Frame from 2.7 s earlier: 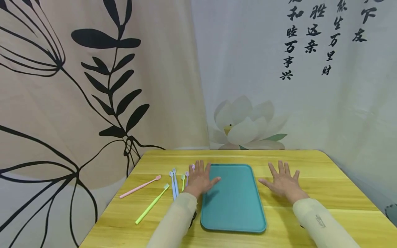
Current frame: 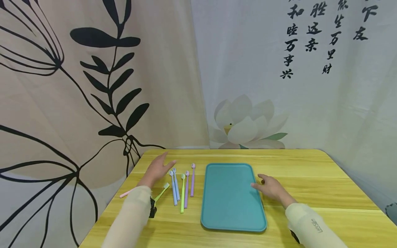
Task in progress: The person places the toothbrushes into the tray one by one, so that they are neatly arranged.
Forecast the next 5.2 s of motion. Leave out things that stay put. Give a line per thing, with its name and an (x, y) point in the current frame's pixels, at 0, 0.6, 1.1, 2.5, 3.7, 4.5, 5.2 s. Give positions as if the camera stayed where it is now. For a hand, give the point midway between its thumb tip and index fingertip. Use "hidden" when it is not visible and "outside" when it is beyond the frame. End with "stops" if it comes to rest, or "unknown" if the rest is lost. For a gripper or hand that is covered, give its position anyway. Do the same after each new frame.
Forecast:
pink toothbrush: (125, 194) (125, 194) (125, 194) (144, 183) (143, 177) (161, 167) (180, 164)
left hand: (167, 156) (153, 162) (146, 168) (138, 181) (141, 181) (160, 167) (182, 163)
right hand: (252, 180) (252, 183) (253, 187) stops

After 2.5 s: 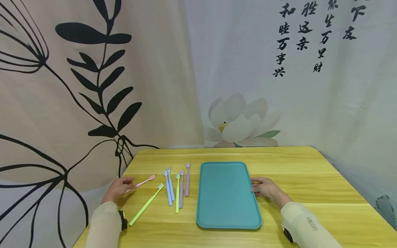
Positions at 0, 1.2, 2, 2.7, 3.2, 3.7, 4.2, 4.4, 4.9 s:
pink toothbrush: (136, 186) (136, 180) (155, 168) (177, 164) (193, 164) (204, 166) (218, 172) (223, 174) (235, 180)
left hand: (131, 182) (134, 182) (154, 167) (176, 163) (191, 163) (202, 165) (216, 171) (221, 174) (232, 179)

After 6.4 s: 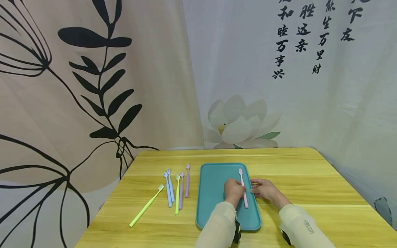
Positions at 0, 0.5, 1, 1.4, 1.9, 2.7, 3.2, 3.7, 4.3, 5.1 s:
left hand: (240, 187) (239, 185) (234, 176) (225, 168) (211, 161) (199, 159) (184, 161) (171, 164) (156, 173) (147, 188)

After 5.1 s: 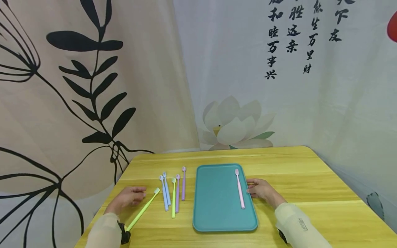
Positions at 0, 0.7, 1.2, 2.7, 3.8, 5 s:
lime green toothbrush: (143, 209) (143, 209) (144, 212) (144, 206) (167, 184) (196, 176)
left hand: (142, 192) (144, 199) (145, 202) (144, 199) (165, 179) (197, 170)

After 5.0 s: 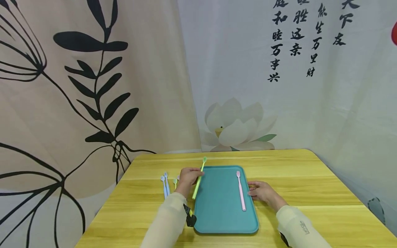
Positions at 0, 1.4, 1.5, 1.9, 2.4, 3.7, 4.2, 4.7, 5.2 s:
lime green toothbrush: (200, 178) (226, 184) (228, 185) (232, 186) (233, 189) stops
left hand: (199, 172) (224, 178) (226, 178) (229, 180) (230, 183) (229, 183) (224, 177) (212, 169) (198, 163)

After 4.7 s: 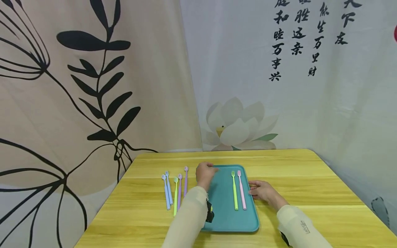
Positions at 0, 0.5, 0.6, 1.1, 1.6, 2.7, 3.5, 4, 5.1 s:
left hand: (213, 168) (199, 162) (196, 160) (182, 157) (170, 161) (159, 180) (161, 186) (162, 187) (162, 189)

